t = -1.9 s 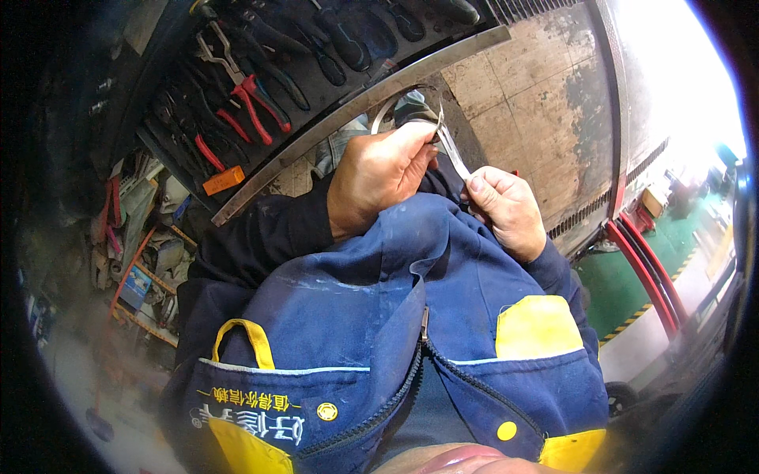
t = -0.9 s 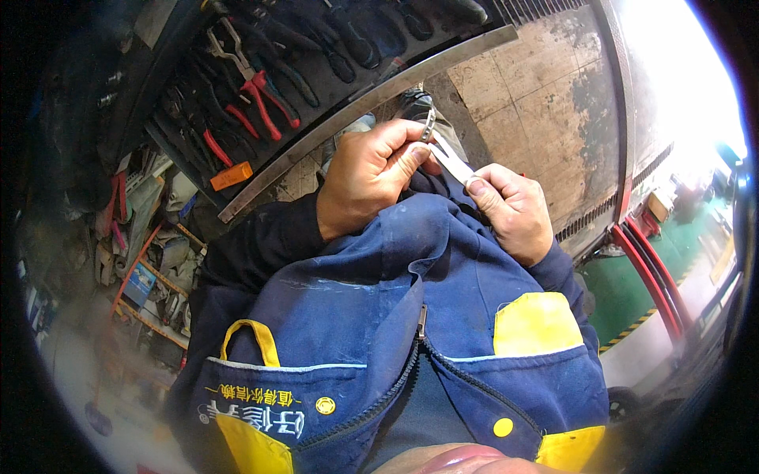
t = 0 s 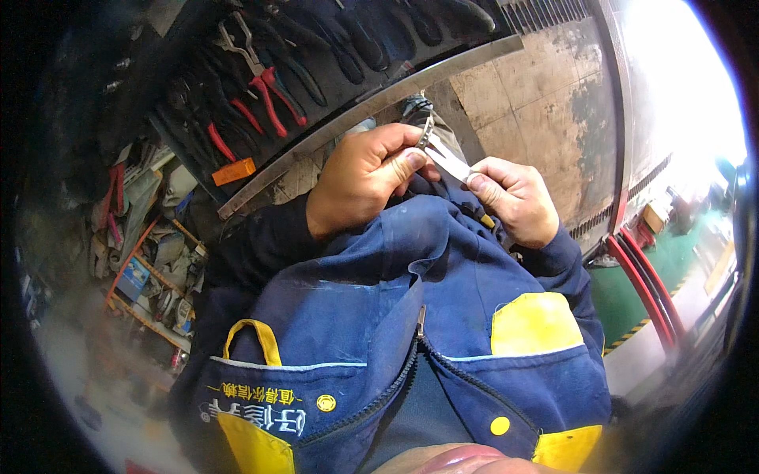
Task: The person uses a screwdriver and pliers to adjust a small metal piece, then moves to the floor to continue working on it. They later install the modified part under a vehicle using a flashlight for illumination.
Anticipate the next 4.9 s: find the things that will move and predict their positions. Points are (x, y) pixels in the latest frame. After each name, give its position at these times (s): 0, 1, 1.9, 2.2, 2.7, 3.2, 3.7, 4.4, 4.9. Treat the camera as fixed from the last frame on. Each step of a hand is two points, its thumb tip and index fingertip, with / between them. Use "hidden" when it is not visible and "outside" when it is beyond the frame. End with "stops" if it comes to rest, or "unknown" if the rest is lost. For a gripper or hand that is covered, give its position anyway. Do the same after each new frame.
metal band clamp: (425, 130) (267, 149) (235, 187) (246, 168) (334, 105) (392, 88) (411, 96) stops
flat forked metal pry tool: (454, 164) outside stops
large screwdriver with blue-black handle: hidden outside outside (497, 17) (494, 180) (515, 183) stops
left hand: (423, 155)/(435, 148) (277, 176)/(291, 159) (243, 213)/(256, 190) (252, 197)/(267, 169) (346, 146)/(357, 123) (401, 129)/(409, 113) (422, 136)/(406, 122) (423, 131)/(418, 126) (409, 130)/(411, 119)
right hand: (469, 180)/(467, 185) (441, 101)/(438, 94) outside (518, 56)/(523, 36) (538, 224)/(537, 189) (554, 233)/(551, 195) (548, 227)/(537, 196) (544, 222)/(531, 193) (543, 218)/(533, 189)

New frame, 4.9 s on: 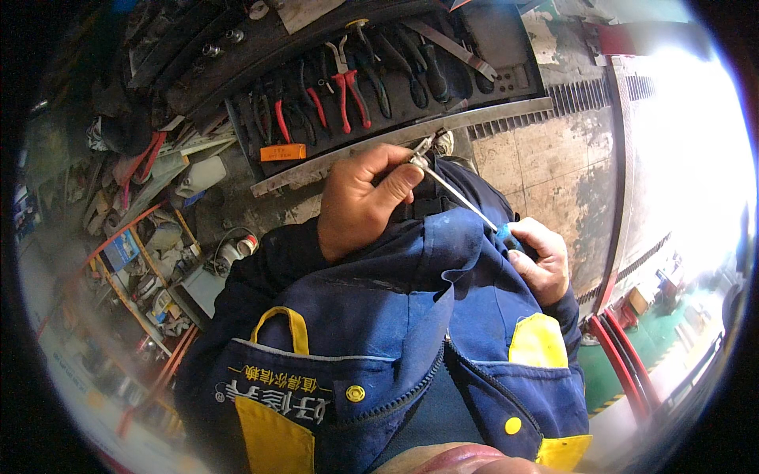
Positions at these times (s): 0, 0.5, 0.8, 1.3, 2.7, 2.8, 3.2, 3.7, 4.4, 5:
metal band clamp: (419, 147) (455, 149) (455, 171) (446, 182) (454, 184) (454, 185) (445, 178) (447, 180) (457, 174) (466, 183)
large screwdriver with blue-black handle: (489, 223) (527, 117) (522, 119) (499, 118) (508, 122) (509, 123) (516, 128) (515, 134) (531, 132) (536, 139)
left hand: (415, 168)/(419, 163) (403, 163)/(426, 150) (427, 185)/(439, 179) (436, 184)/(441, 184) (441, 185)/(443, 187) (441, 183)/(443, 187) (409, 160)/(421, 161) (403, 168)/(423, 159) (423, 173)/(436, 159) (443, 184)/(447, 180)
right hand: (509, 257)/(504, 234) (501, 144)/(482, 134) (496, 153)/(482, 150) (473, 165)/(467, 162) (476, 176)/(471, 168) (475, 176)/(470, 169) (481, 172)/(466, 160) (482, 184)/(473, 174) (500, 178)/(488, 164) (496, 182)/(486, 173)

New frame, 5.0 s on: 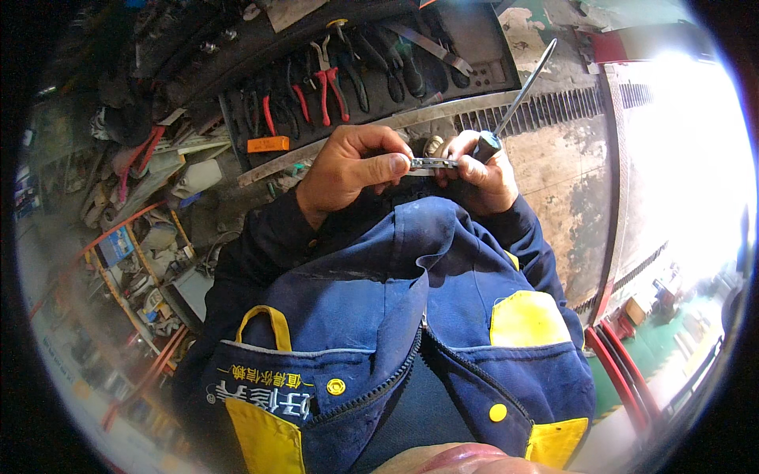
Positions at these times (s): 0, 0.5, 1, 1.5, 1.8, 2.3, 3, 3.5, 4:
metal band clamp: (429, 165) (417, 154) (420, 156) (432, 167) (431, 164) (433, 164) (431, 164) (430, 171) (437, 173)
large screwdriver with blue-black handle: (503, 123) (509, 122) (521, 128) (497, 128) (492, 121) (491, 119) (479, 123) (480, 127) (495, 129)
left hand: (404, 163)/(409, 161) (386, 135)/(392, 139) (378, 135)/(389, 134) (419, 169)/(414, 171) (414, 166)/(419, 166) (420, 171)/(420, 165) (421, 172)/(419, 165) (420, 175)/(425, 172) (425, 173)/(429, 173)
right hand: (461, 165)/(453, 158) (472, 154)/(454, 148) (486, 160)/(465, 143) (443, 174)/(442, 157) (441, 168)/(444, 154) (443, 165)/(446, 150) (435, 170)/(440, 156) (437, 173)/(443, 158) (444, 176)/(450, 158)

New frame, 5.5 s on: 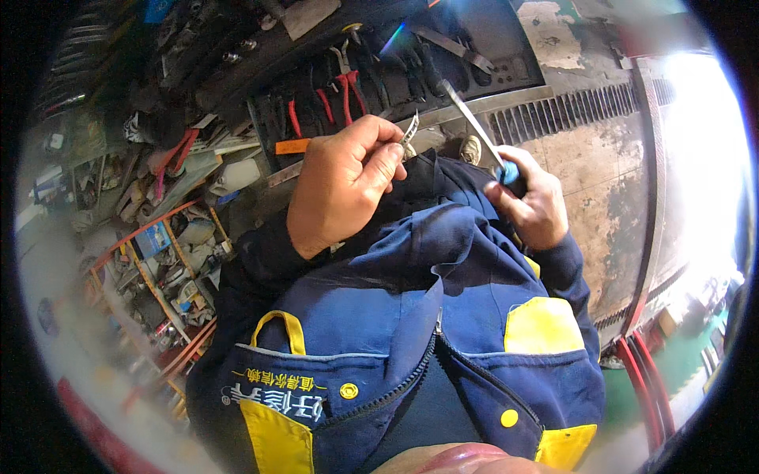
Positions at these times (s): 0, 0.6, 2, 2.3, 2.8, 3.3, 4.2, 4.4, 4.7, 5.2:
metal band clamp: (408, 133) (414, 164) (399, 121) (425, 138) (441, 144) (434, 155) (365, 155) (360, 143) (344, 143) (283, 189)
large screwdriver with blue-black handle: (493, 152) (482, 214) (482, 167) (468, 182) (467, 187) (464, 186) (416, 77) (405, 81) (397, 85) (315, 185)
tool drawer of pliers: (389, 78) (389, 78) (389, 78) (389, 78) (389, 78) (389, 78) (389, 78) (390, 78) (388, 57) (372, 36)
left hand: (396, 149)/(400, 147) (400, 178)/(406, 177) (373, 104)/(382, 119) (393, 123)/(402, 135) (402, 135)/(414, 146) (394, 143)/(406, 151) (348, 146)/(362, 147) (343, 131)/(356, 131) (347, 114)/(363, 119) (285, 167)/(298, 163)
right hand: (489, 188)/(497, 155) (503, 247)/(499, 211) (502, 223)/(495, 173) (499, 231)/(485, 186) (498, 228)/(485, 189) (493, 226)/(480, 192) (451, 88)/(432, 66) (434, 111)/(428, 79) (424, 126)/(416, 86) (437, 52)/(427, 45)

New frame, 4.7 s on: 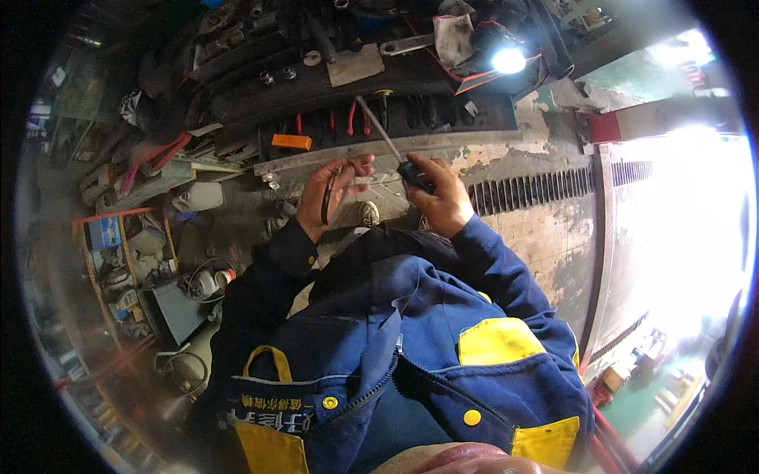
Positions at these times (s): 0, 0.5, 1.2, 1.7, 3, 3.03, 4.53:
metal band clamp: (338, 192) (269, 221) (250, 227) (278, 215) (314, 208) (314, 208) (305, 217)
large screwdriver with blue-black handle: (395, 152) (299, 224) (269, 223) (290, 213) (286, 183) (286, 183) (280, 190)
tool drawer of pliers: (387, 123) (375, 100) hidden hidden hidden hidden hidden
tool drawer of sockets and testers: hidden (374, 113) (376, 127) (379, 148) stops
left hand: (347, 167)/(359, 174) (276, 201)/(288, 199) (258, 203)/(273, 194) (287, 187)/(301, 189) (301, 187)/(313, 179) (303, 186)/(314, 179) (300, 194)/(309, 185)
right hand: (410, 191)/(411, 156) (426, 127)/(419, 119) (431, 157)/(427, 155) (434, 193)/(441, 197) (432, 180)/(437, 169) (433, 181)/(436, 170) (402, 163)/(407, 156)

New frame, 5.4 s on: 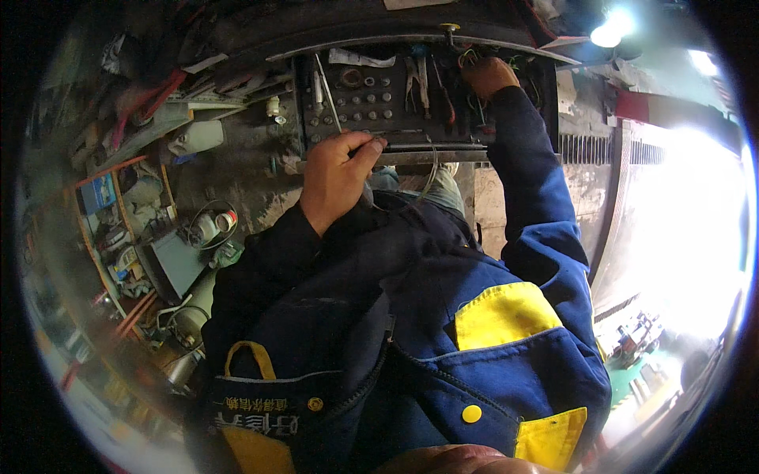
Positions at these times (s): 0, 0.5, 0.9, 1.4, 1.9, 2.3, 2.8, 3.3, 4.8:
metal band clamp: (401, 168) (478, 228) (479, 246) (458, 213) (449, 202) (443, 202) (448, 207) stops
large screwdriver with blue-black handle: (339, 133) (463, 163) (464, 230) (451, 204) (445, 189) (434, 189) (439, 194) stops
small screwdriver with dark green handle: hidden (531, 216) (492, 272) (458, 231) (455, 213) (454, 213) stops
left hand: (377, 145)/(378, 144) (477, 200)/(475, 201) (480, 238)/(474, 242) (459, 211)/(456, 211) (447, 196)/(445, 190) (441, 193)/(438, 188) (445, 202)/(442, 196) stops
right hand: (464, 77)/(469, 70) (538, 200)/(529, 198) (492, 270)/(494, 259) (456, 234)/(458, 228) (454, 218)/(454, 214) (452, 218)/(452, 214) (451, 219)/(451, 215) stops

